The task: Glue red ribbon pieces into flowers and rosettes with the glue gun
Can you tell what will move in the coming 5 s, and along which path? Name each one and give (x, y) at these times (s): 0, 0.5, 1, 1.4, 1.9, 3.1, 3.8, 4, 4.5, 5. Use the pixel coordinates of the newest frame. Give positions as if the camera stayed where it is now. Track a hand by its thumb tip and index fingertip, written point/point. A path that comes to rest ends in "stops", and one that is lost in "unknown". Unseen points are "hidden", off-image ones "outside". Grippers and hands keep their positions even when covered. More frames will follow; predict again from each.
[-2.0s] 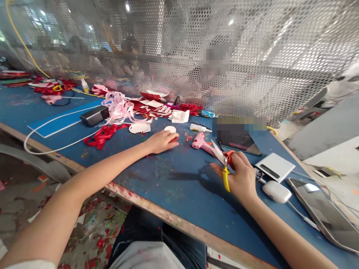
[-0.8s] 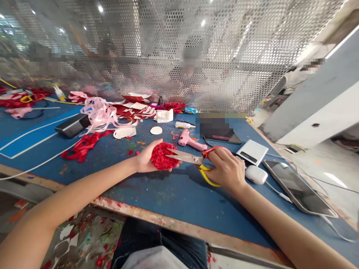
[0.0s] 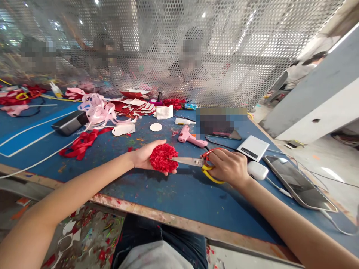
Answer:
red ribbon rosette: (164, 158) (155, 138) (160, 142) (166, 148) (164, 144) (167, 152) (169, 152) (160, 140) (157, 139) (154, 137)
red and yellow scissors: (202, 163) (197, 162) (196, 157) (197, 160) (200, 162) (202, 154) (202, 160) (204, 162) (198, 158) (213, 146)
left hand: (168, 141)/(177, 157) (151, 125)/(164, 131) (156, 130)/(168, 135) (160, 134)/(173, 138) (157, 131)/(172, 135) (164, 135)/(175, 142) (163, 136)/(176, 143) (157, 126)/(168, 135) (166, 141)/(164, 140) (173, 187)/(172, 158)
right hand: (207, 156)/(213, 162) (206, 152)/(204, 155) (199, 154)/(202, 151) (200, 157)/(204, 156) (200, 158)/(207, 161) (201, 154)/(207, 149) (204, 156)/(211, 161) (205, 155)/(208, 157) (206, 151)/(202, 150) (217, 145)/(219, 138)

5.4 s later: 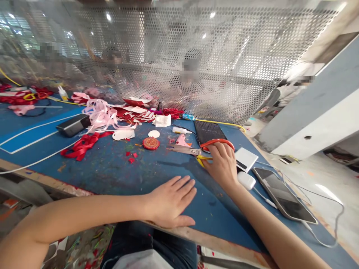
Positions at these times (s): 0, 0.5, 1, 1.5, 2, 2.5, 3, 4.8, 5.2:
red and yellow scissors: (200, 153) (197, 157) (193, 159) (192, 160) (194, 160) (193, 160) (193, 161) (186, 177) (186, 177)
left hand: (196, 223)/(197, 190) outside/(256, 245) outside (241, 263)/(234, 215) (208, 265)/outside (133, 160)/(131, 162) (141, 178)/(142, 182) unknown
right hand: (204, 154)/(202, 148) (202, 158)/(200, 152) (198, 164)/(195, 156) stops

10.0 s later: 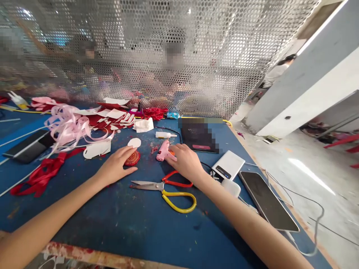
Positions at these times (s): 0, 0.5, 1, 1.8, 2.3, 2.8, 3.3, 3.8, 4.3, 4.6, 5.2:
red ribbon rosette: (132, 158) (127, 152) (130, 155) (119, 157) stops
pink glue gun: (164, 151) (164, 151) (164, 151) (200, 146) (219, 161) (212, 175) (201, 182) (202, 182) (200, 183) (193, 169) (179, 164)
small pink-red gem: hidden hidden hidden hidden (160, 146) (171, 156) (172, 157) (173, 157) (172, 154) (171, 150) (176, 160)
left hand: (137, 164)/(137, 147) (119, 144)/(132, 146) (124, 149)/(132, 149) (156, 150)/(156, 151) (160, 147)/(161, 147) (172, 155)/(169, 155) (172, 155)/(165, 151) (172, 155)/(165, 152) (171, 154)/(163, 149) (169, 149)/(159, 143) (176, 155)/(166, 147)
right hand: (169, 155)/(170, 152) (131, 253)/(117, 242) unknown

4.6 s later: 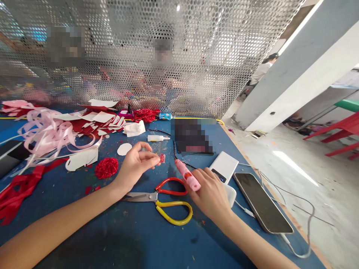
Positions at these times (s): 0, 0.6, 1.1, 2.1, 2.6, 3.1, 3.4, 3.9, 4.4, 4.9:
red ribbon rosette: (107, 167) (107, 167) (107, 167) (107, 167) (104, 170) (140, 191) (141, 197) (142, 200) (139, 195) (136, 192)
pink glue gun: (187, 175) (158, 168) stops
small pink-red gem: (162, 158) (166, 173) (169, 178) (171, 164) (170, 167) (151, 186) (146, 191) (145, 193) (143, 188) (140, 184)
left hand: (160, 158)/(149, 151) (167, 168)/(156, 157) (169, 172)/(159, 160) (108, 180)/(97, 159) (112, 175)/(106, 156) (140, 206)/(143, 173) (140, 214)/(145, 178) (141, 218)/(147, 181) (142, 212)/(143, 178) (140, 209)/(139, 175)
right hand: (186, 180)/(192, 186) (181, 168)/(175, 173) (182, 175)/(173, 180) (172, 163)/(174, 167) (170, 167)/(170, 169) (153, 183)/(157, 186) (149, 189)/(151, 191) (150, 189)/(150, 192) (147, 201)/(145, 179) (141, 225)/(140, 182)

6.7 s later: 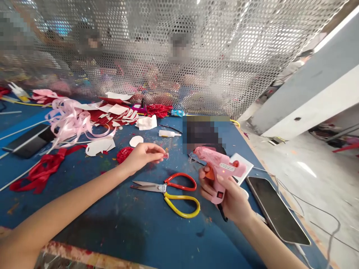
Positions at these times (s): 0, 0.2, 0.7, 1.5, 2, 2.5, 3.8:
pink glue gun: (216, 166) (212, 170) (193, 193) (190, 201) (190, 203) (191, 204) (188, 164)
small pink-red gem: (166, 155) (161, 165) (159, 164) (163, 167) (163, 166) (162, 165) (176, 198)
left hand: (164, 153)/(165, 154) (160, 164)/(158, 158) (158, 164)/(145, 155) (161, 166)/(147, 158) (161, 166)/(146, 158) (161, 165)/(146, 159) (173, 196)/(162, 179)
right hand: (216, 174)/(205, 173) (206, 179)/(195, 178) (188, 196)/(186, 194) (191, 197)/(184, 193) (194, 197)/(183, 191) (196, 197)/(183, 189) (185, 194)/(181, 196)

